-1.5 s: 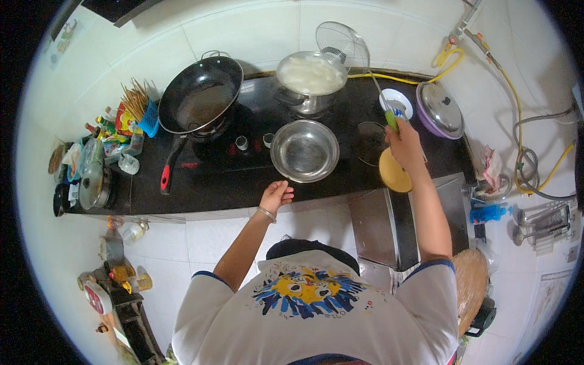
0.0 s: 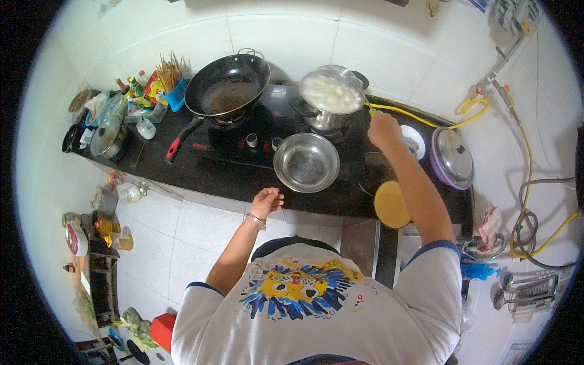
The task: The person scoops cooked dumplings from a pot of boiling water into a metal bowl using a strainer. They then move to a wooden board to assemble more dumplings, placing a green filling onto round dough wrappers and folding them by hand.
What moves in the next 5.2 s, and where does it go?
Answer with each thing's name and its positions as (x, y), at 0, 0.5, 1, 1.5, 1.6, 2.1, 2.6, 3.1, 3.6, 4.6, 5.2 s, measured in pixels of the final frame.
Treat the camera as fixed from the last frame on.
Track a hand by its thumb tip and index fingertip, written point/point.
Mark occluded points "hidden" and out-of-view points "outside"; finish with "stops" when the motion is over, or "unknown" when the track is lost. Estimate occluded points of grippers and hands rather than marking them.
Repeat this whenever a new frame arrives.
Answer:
wire strainer with green handle: (349, 95) (350, 93) (352, 90) (353, 94) (353, 94) (355, 90) (356, 94) (365, 122) (340, 163) (342, 134) (355, 73)
boiled white dumplings: (329, 93) (329, 92) (331, 91) (331, 91) (332, 90) (335, 85) (335, 89) (343, 115) (323, 161) (307, 166) (307, 166)
left hand: (275, 190)/(278, 190) (278, 189)/(281, 190) (285, 181)/(287, 186) (285, 182)/(286, 185) (285, 182)/(286, 185) (285, 182)/(285, 186) (286, 180)/(286, 184) (290, 184)/(291, 186) (295, 188)/(296, 190) (291, 185)/(289, 185) (288, 183)/(286, 184)
right hand: (375, 124)/(379, 123) (382, 113)/(387, 121) (393, 110)/(394, 119) (399, 117)/(390, 125) (398, 118)/(389, 125) (401, 119)/(389, 127) (401, 124)/(389, 133) (420, 168)/(407, 172) (375, 216)/(369, 221) (390, 208)/(385, 207) (394, 129)/(398, 123)

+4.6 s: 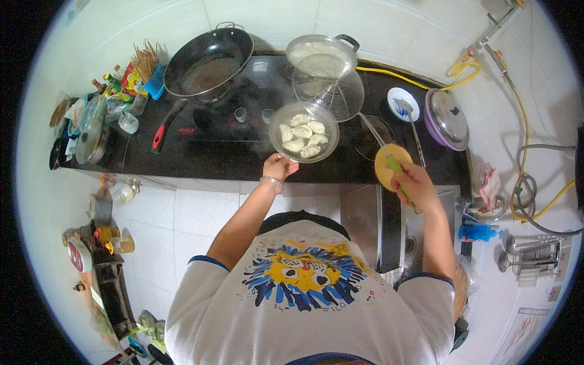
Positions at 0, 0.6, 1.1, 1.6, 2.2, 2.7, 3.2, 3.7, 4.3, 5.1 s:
wire strainer with green handle: (339, 99) (347, 35) (341, 41) (346, 58) (342, 60) (343, 61) (344, 60) (353, 50) (351, 57) (365, 102)
right hand: (397, 172)/(391, 171) (392, 91)/(396, 84) (379, 93)/(385, 86) (376, 97)/(379, 89) (376, 75)/(379, 82) (385, 77)/(382, 85) (393, 82)/(380, 89) (403, 81)/(387, 87) (398, 87)/(384, 94) (424, 156)/(409, 160)

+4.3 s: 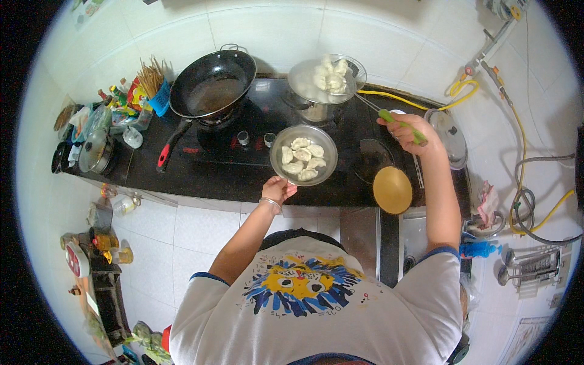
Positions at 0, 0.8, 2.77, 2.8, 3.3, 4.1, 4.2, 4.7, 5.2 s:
wire strainer with green handle: (349, 84) (362, 128) (356, 87) (357, 81) (342, 73) (341, 85) (341, 86) (341, 88) (350, 80)
right hand: (395, 113)/(381, 120) (419, 180)/(405, 183) (407, 166)/(400, 165) (408, 159)/(400, 159) (378, 115)/(383, 108) (374, 101)/(379, 107) (373, 100)/(375, 108) (387, 106)/(377, 115) (397, 108)/(382, 115)

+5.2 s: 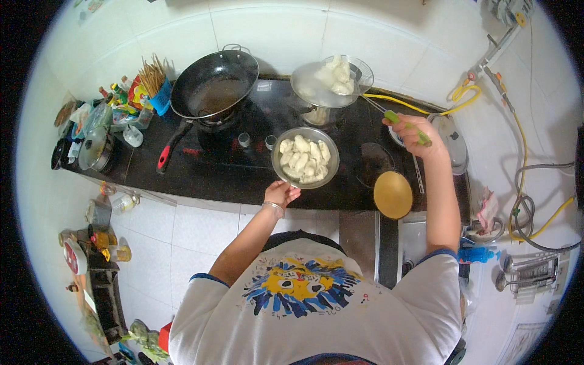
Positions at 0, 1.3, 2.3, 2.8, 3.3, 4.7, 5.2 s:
wire strainer with green handle: (354, 84) (356, 85) (367, 139) (334, 156) (333, 145) (344, 87) (341, 91)
left hand: (287, 182)/(287, 183) (289, 181)/(289, 183) (297, 187)/(297, 186) (304, 189)/(304, 189) (303, 188)/(304, 188) (294, 185)/(293, 186) (293, 185)/(292, 186)
right hand: (400, 114)/(385, 121) (402, 114)/(388, 121) (421, 200)/(406, 202) (369, 217)/(366, 222) (367, 214)/(370, 214) (379, 121)/(384, 117) (374, 97)/(379, 102)

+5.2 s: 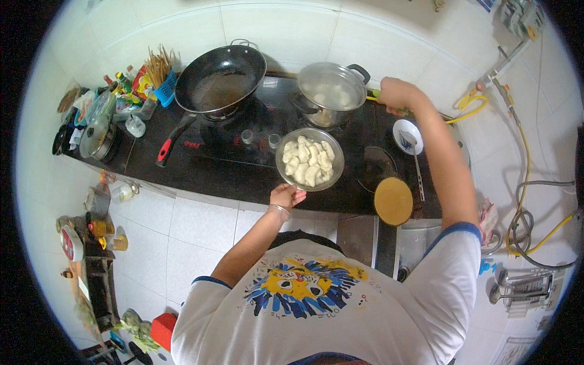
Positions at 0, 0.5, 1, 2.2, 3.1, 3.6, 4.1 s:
wire strainer with green handle: (350, 94) (344, 98) (342, 101) (361, 86) stops
left hand: (295, 185)/(294, 186) (297, 185)/(296, 186) (296, 185)/(296, 186) (294, 185)/(293, 185) (287, 179)/(288, 180) (287, 176)/(287, 180) (290, 173)/(289, 179)
right hand: (383, 102)/(388, 108) (381, 104)/(379, 115) (383, 114)/(372, 124) (407, 113)/(391, 119) (404, 114)/(390, 120) stops

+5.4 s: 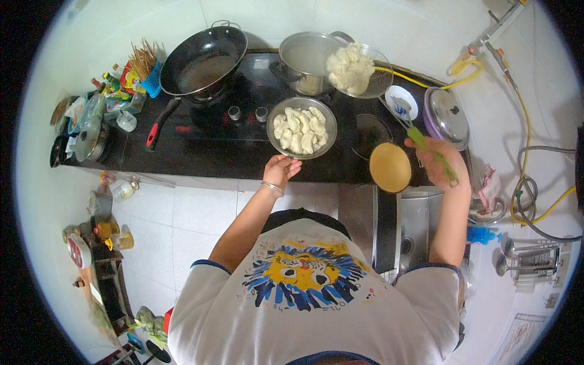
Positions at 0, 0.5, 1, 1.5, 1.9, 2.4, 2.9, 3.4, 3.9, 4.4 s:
wire strainer with green handle: (370, 80) (345, 128) (330, 125) (334, 121) (342, 122) (335, 117) (340, 120) (352, 122) (329, 113) (320, 110)
right hand: (428, 136)/(410, 139) (384, 189)/(375, 191) (358, 188)/(359, 198) (361, 186)/(357, 188) (371, 186)/(367, 189) (363, 183)/(361, 191) (370, 186)/(367, 189) (385, 192)/(379, 193) (364, 185)/(364, 193) (360, 186)/(362, 192)

